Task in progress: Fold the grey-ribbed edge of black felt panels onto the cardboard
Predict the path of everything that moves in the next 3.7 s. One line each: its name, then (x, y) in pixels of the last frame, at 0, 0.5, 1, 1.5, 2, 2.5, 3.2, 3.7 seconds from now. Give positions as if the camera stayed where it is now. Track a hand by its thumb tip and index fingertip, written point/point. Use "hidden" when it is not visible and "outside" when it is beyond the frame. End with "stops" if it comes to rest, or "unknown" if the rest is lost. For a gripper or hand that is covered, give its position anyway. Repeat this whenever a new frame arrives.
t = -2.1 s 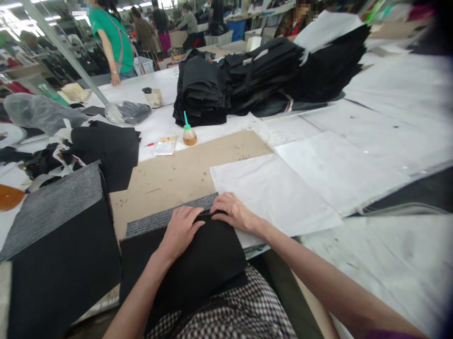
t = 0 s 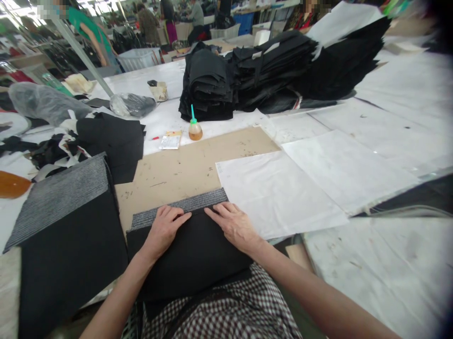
black felt panel with grey edge: (190, 250) (183, 256) (179, 256) stops
left hand: (181, 220)/(190, 215) (179, 222)/(189, 216) (154, 229)/(166, 223) (145, 232)/(156, 224) (133, 237)/(144, 230) (120, 239)/(130, 231) (116, 246)/(126, 236) (131, 248)/(135, 238)
right hand: (222, 220)/(206, 209) (204, 224)/(192, 214) (194, 229)/(179, 217) (172, 234)/(161, 223) (168, 233)/(154, 225) (150, 239)/(137, 230) (136, 242)/(128, 234) (145, 243)/(139, 236)

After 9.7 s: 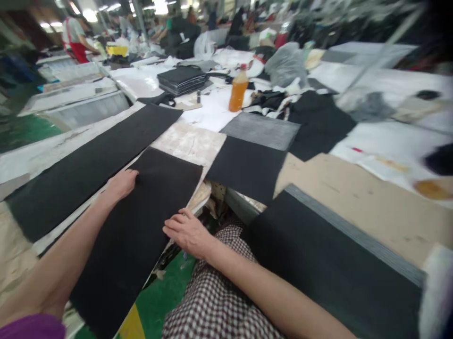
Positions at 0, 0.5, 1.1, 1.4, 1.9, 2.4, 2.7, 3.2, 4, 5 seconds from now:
black felt panel with grey edge: (142, 231) (216, 172) stops
black felt panel with grey edge: (327, 262) (327, 262) (325, 256) (331, 261) (332, 265) (346, 265) (336, 253) (342, 262) (321, 253) (317, 256)

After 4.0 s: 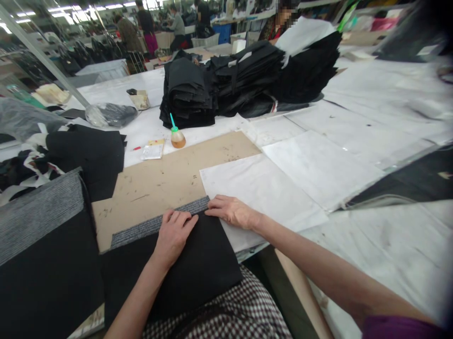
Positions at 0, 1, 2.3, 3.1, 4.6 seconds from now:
left hand: (189, 224)/(198, 217) (160, 238)/(171, 229) (128, 253)/(139, 243) (104, 263)/(117, 250) (116, 269)/(117, 253)
right hand: (213, 214)/(207, 217) (206, 231)/(187, 221) (155, 247)/(143, 239) (129, 258)/(117, 250) (194, 238)/(183, 229)

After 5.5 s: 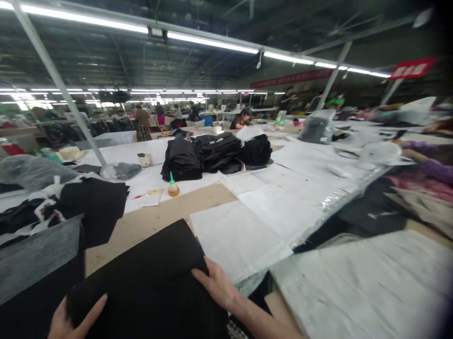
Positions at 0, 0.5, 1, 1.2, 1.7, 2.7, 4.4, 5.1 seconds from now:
black felt panel with grey edge: (149, 292) (161, 269) outside hidden hidden hidden hidden hidden
black felt panel with grey edge: hidden hidden (159, 307) (159, 307) (159, 307) (159, 307) (159, 307) (167, 322)
right hand: (196, 272)/(189, 263) (190, 283)/(185, 268) unknown

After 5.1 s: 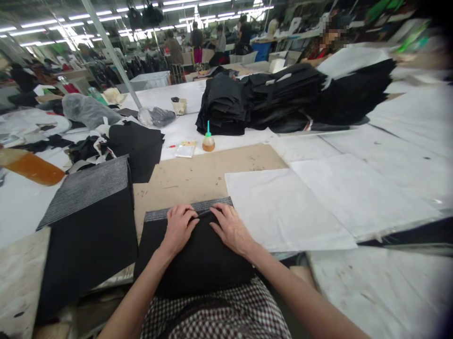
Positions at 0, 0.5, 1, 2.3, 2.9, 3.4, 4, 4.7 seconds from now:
left hand: (196, 220)/(197, 218) (194, 222)/(195, 213) (147, 221)/(145, 209) (205, 212)/(214, 211) (205, 214)/(213, 212) (179, 217)/(188, 214) (173, 220)/(182, 216) (149, 224)/(160, 219)
right hand: (214, 223)/(209, 210) (206, 219)/(204, 214) (222, 213)/(223, 210) (231, 210)/(225, 211) (241, 206)/(235, 207) (221, 224)/(207, 210) (191, 226)/(181, 215) (182, 224)/(172, 216)

